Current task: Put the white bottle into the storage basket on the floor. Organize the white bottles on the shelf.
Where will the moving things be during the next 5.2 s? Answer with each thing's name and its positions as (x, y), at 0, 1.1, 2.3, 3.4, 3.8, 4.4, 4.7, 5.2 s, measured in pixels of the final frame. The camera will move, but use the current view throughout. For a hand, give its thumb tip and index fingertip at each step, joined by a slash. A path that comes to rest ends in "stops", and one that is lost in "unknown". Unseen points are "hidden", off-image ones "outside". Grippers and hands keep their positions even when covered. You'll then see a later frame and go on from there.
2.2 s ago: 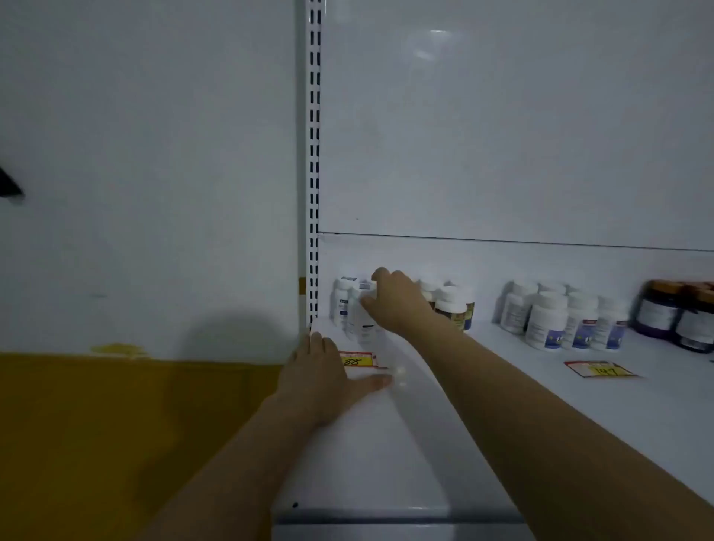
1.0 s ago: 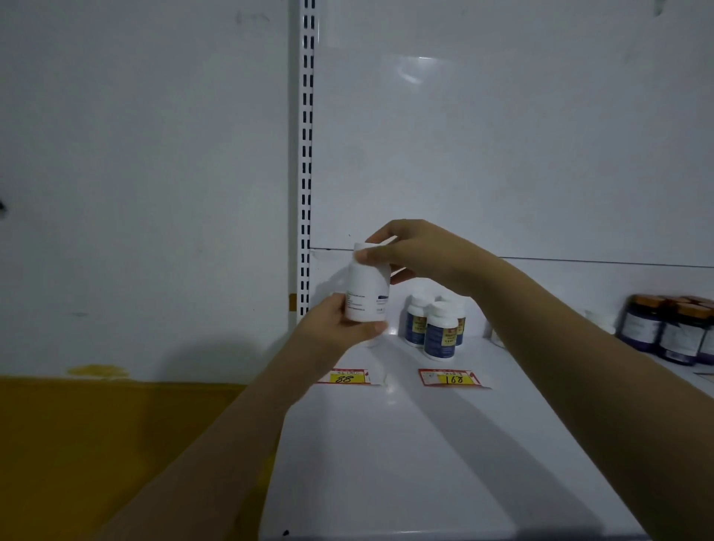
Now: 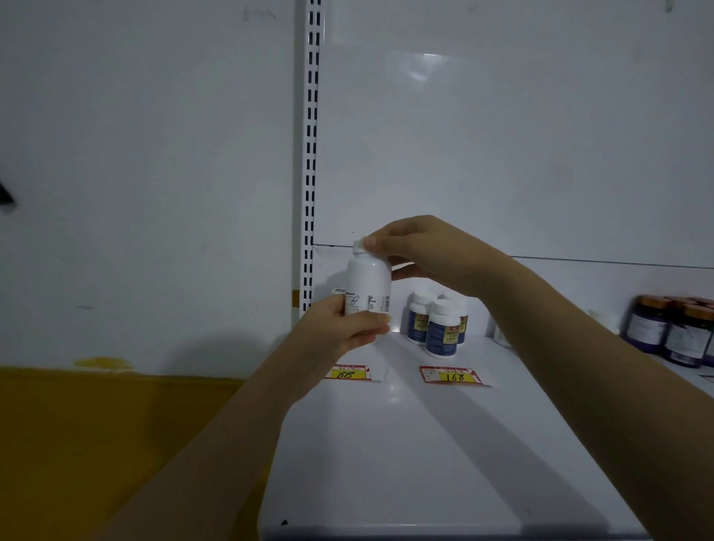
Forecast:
white bottle with thin blue stripe: (368, 283) (382, 304) outside outside outside outside outside hidden
left hand: (387, 314)/(379, 302) (342, 340)/(315, 326) outside outside outside outside outside outside
right hand: (363, 237)/(362, 246) (365, 276)/(375, 265) outside outside outside outside outside outside

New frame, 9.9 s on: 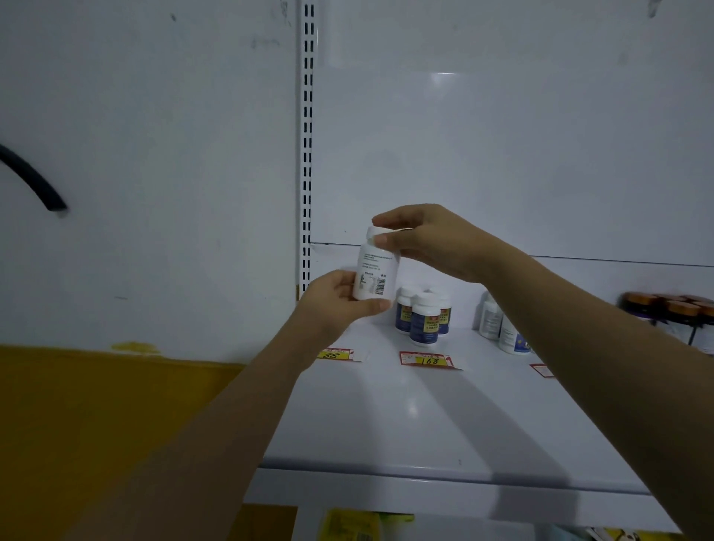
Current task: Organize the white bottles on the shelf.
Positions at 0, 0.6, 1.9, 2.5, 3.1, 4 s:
white bottle with thin blue stripe: (377, 265) (371, 266) (377, 246) (368, 280) (363, 301) (366, 320)
left hand: (389, 299)/(370, 275) (384, 300)/(378, 279) (398, 274)/(376, 256) (378, 310)/(361, 280) (374, 364)/(331, 327) (375, 364)/(333, 332)
right hand: (376, 239)/(370, 223) (371, 236)/(367, 231) (375, 215)/(373, 232) (369, 254)/(370, 247) (369, 284)/(369, 281) (327, 284)/(326, 275)

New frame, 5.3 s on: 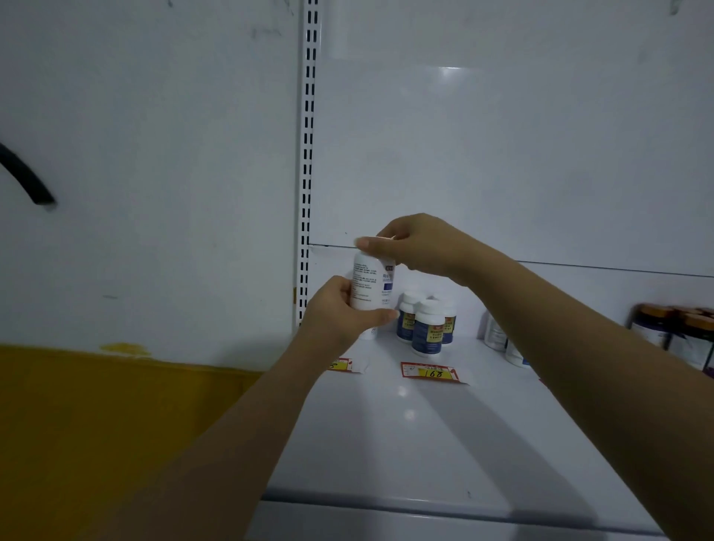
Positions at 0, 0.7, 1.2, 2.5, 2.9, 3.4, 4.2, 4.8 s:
white bottle with thin blue stripe: (374, 278) (383, 273) (385, 274) (395, 252) (403, 277) (398, 268) (338, 293) (340, 313)
left hand: (396, 307)/(368, 284) (400, 303)/(382, 279) (403, 308)/(381, 278) (404, 281)/(396, 237) (411, 245)/(406, 284) (410, 311)/(401, 284) (383, 375)/(339, 331) (383, 378)/(343, 338)
right hand: (356, 237)/(372, 251) (383, 238)/(371, 224) (391, 242)/(375, 228) (386, 266)/(396, 213) (396, 235)/(403, 262) (399, 241)/(406, 235) (333, 275)/(332, 261) (337, 287)/(346, 267)

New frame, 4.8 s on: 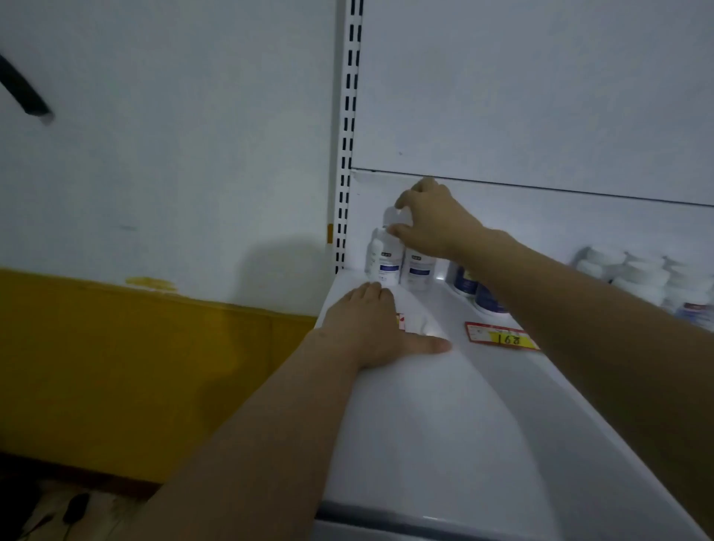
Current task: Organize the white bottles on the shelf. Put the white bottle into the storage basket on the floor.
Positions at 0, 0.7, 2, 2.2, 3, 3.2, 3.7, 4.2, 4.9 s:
white bottle with dark blue and gold label: (492, 299) (492, 299) (539, 262) (537, 259) (542, 259) (556, 266) (608, 236) (478, 208) outside
left hand: (447, 343)/(391, 287) (608, 369)/(520, 302) (552, 302)/(531, 276) (554, 298)/(512, 268) (538, 302)/(514, 257) (560, 308)/(544, 275) (573, 313)/(510, 279) (454, 313)/(385, 283) outside
right hand: (388, 225)/(398, 199) (514, 240)/(519, 223) (558, 221)/(538, 206) (551, 221)/(534, 210) (545, 252)/(533, 215) (553, 236)/(536, 222) (584, 200)/(574, 189) (443, 165)/(448, 164) outside

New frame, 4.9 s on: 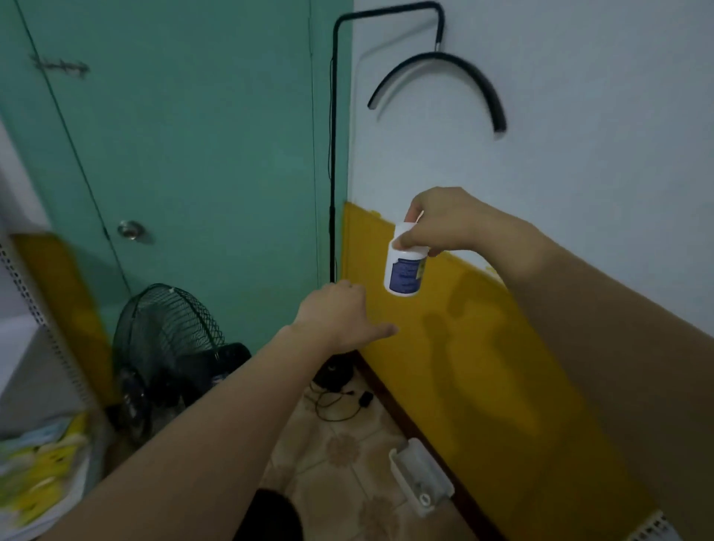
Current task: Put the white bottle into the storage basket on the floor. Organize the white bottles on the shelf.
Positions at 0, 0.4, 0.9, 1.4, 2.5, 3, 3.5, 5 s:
white bottle with dark blue and gold label: (405, 261) (398, 284) (437, 358) (418, 445) (415, 465) (415, 465) hidden hidden
left hand: (399, 325)/(357, 307) (394, 328)/(369, 318) (431, 385)/(418, 376) (411, 450)/(401, 439) (418, 399)/(407, 389) (449, 274)/(432, 265) (602, 247)/(585, 223) unknown
right hand: (392, 245)/(405, 234) (391, 282)/(402, 277) (437, 358)/(443, 353) (419, 446)/(422, 437) (428, 378)/(430, 375) (468, 247)/(470, 244) (672, 200)/(672, 205) unknown

